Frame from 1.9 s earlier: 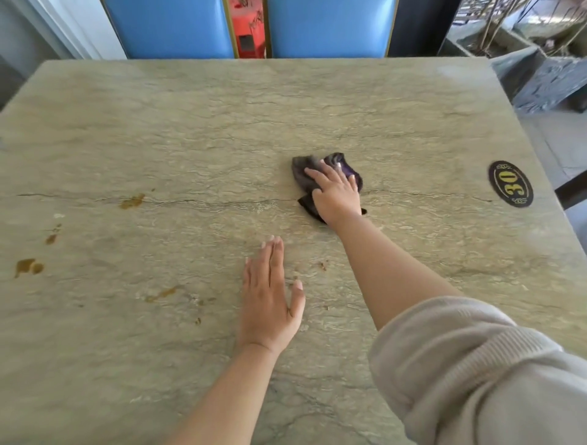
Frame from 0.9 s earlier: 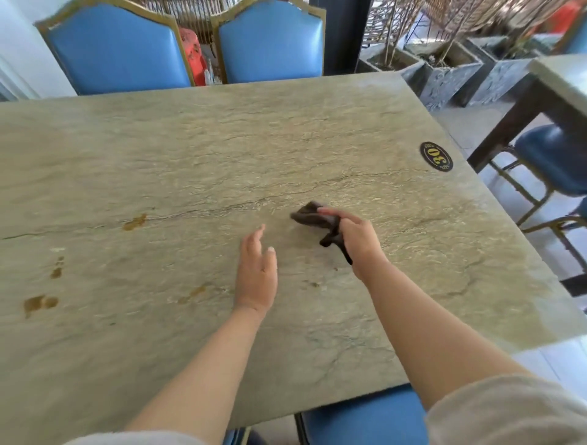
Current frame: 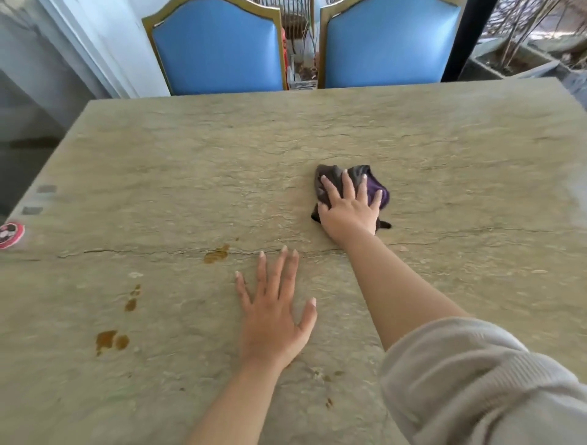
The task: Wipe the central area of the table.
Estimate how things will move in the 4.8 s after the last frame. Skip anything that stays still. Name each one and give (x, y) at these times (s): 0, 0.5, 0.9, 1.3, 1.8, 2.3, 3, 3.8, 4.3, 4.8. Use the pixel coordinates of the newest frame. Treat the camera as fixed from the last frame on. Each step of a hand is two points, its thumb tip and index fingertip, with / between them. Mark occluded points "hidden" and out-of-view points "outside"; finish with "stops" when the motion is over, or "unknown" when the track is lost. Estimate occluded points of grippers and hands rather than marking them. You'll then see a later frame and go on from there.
dark gray and purple rag: (350, 193) (337, 213) (301, 210) (212, 232) (236, 275) (217, 257) (189, 245) (120, 260) (89, 275) (18, 280)
left hand: (309, 296)/(293, 254) (286, 290)/(270, 248) (211, 303)/(191, 273) (199, 305)/(184, 275) (187, 306)/(182, 279) (181, 307)/(171, 273) (213, 255)/(203, 226) (133, 275)/(141, 245) (106, 289)/(110, 259) (37, 296)/(34, 270)
right hand: (321, 201)/(324, 177) (305, 225)/(310, 197) (273, 225)/(277, 195) (212, 246)/(182, 238) (233, 303)/(206, 278) (208, 285)/(189, 256) (265, 280)/(261, 246) (169, 277)/(188, 251) (161, 286)/(176, 258) (105, 320)/(119, 284)

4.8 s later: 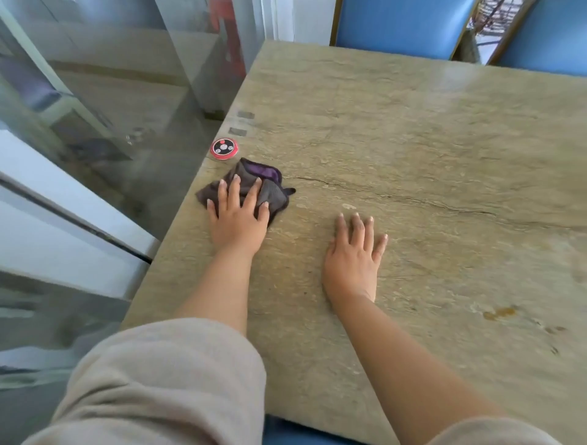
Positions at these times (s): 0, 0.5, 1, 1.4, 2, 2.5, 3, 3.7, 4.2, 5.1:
dark gray and purple rag: (247, 190) (236, 209) (279, 292) (266, 242) (236, 282) (299, 319) (343, 376) (459, 280) (431, 397) (573, 272)
left hand: (262, 207)/(255, 184) (257, 223)/(247, 199) (258, 290)/(255, 254) (193, 298)/(166, 272) (157, 291)/(157, 269) (237, 292)/(231, 268) (292, 290)/(274, 262) (380, 293)/(377, 258) (377, 288)/(374, 256) (480, 303)/(460, 260)
right hand: (338, 238)/(346, 211) (332, 240)/(331, 215) (277, 281)/(273, 250) (238, 246)/(243, 217) (212, 297)/(201, 267) (282, 343)/(263, 305) (337, 413)/(309, 371) (436, 281)/(440, 247) outside/(402, 388) (551, 264)/(564, 241)

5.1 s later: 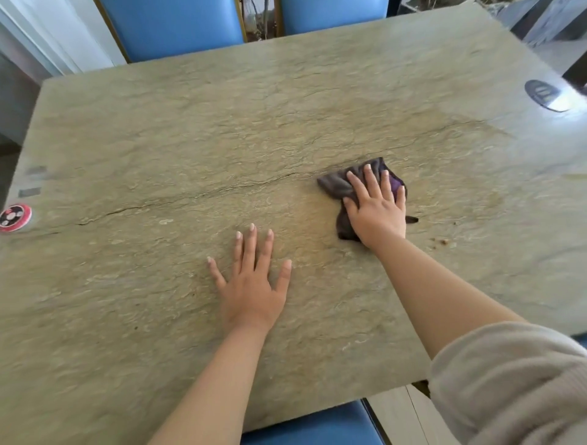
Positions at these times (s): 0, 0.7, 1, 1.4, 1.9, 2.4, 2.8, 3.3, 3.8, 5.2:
dark gray and purple rag: (364, 196) (375, 284) (342, 308) (350, 244) (365, 273) (425, 184) (415, 236) (422, 269) (437, 271) (439, 332)
left hand: (284, 261)/(265, 229) (283, 259)/(270, 231) (281, 266)/(279, 235) (294, 265)/(281, 234) (398, 295)/(358, 243) (428, 192)/(443, 176) (396, 241)/(429, 237) (411, 281)/(443, 268) (342, 287)/(342, 250) (353, 277)/(360, 253)
right hand: (346, 198)/(352, 173) (351, 294)/(358, 254) (329, 330)/(315, 291) (334, 258)/(333, 223) (472, 239)/(463, 218) (497, 246)/(522, 224) (499, 245)/(524, 224) (497, 246)/(521, 224) (396, 263)/(407, 228) (403, 325)/(413, 281)

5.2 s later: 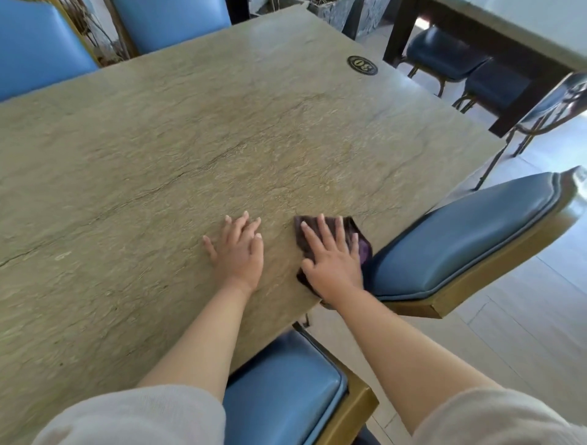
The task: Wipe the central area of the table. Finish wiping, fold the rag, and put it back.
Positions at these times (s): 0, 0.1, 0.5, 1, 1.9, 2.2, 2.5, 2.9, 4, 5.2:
dark gray and purple rag: (331, 251) (309, 258) (341, 192) (322, 257) (237, 242) (164, 312) (198, 267) (218, 316) (308, 213) (388, 188)
left hand: (253, 235)/(259, 218) (256, 237)/(260, 216) (275, 237)/(262, 210) (264, 237)/(262, 209) (121, 319)/(112, 293) (100, 333)/(83, 300) (109, 328)/(101, 294) (156, 283)/(150, 263) (337, 209)/(310, 188) (405, 199)/(397, 173)
right hand: (306, 258)/(302, 222) (285, 271)/(280, 236) (313, 193)/(318, 169) (312, 266)/(287, 243) (205, 263)/(198, 232) (143, 352)/(122, 321) (175, 295)/(159, 266) (227, 357)/(190, 339) (356, 170)/(344, 146) (410, 142)/(388, 138)

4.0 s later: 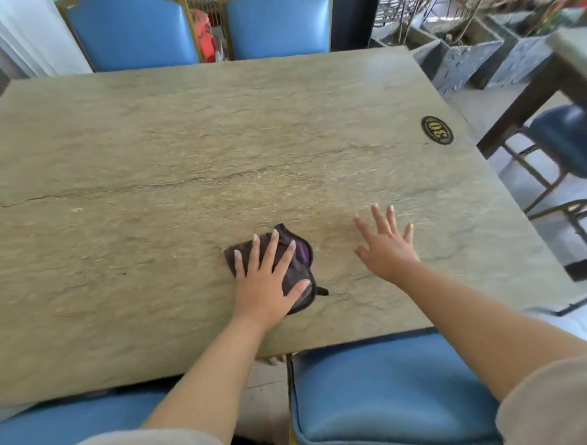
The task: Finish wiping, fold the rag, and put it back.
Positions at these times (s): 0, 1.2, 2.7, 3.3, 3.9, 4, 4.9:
dark gray and purple rag: (275, 268) (381, 280) (494, 299) outside outside (582, 278) (538, 256)
left hand: (305, 278)/(293, 242) (395, 301)/(402, 267) (537, 284)/(529, 304) outside outside/(568, 285) (578, 268)/(544, 268) (521, 275)/(521, 272)
right hand: (356, 244)/(358, 213) (440, 238)/(415, 223) (514, 262)/(495, 259) outside outside outside (578, 268)/(559, 256)

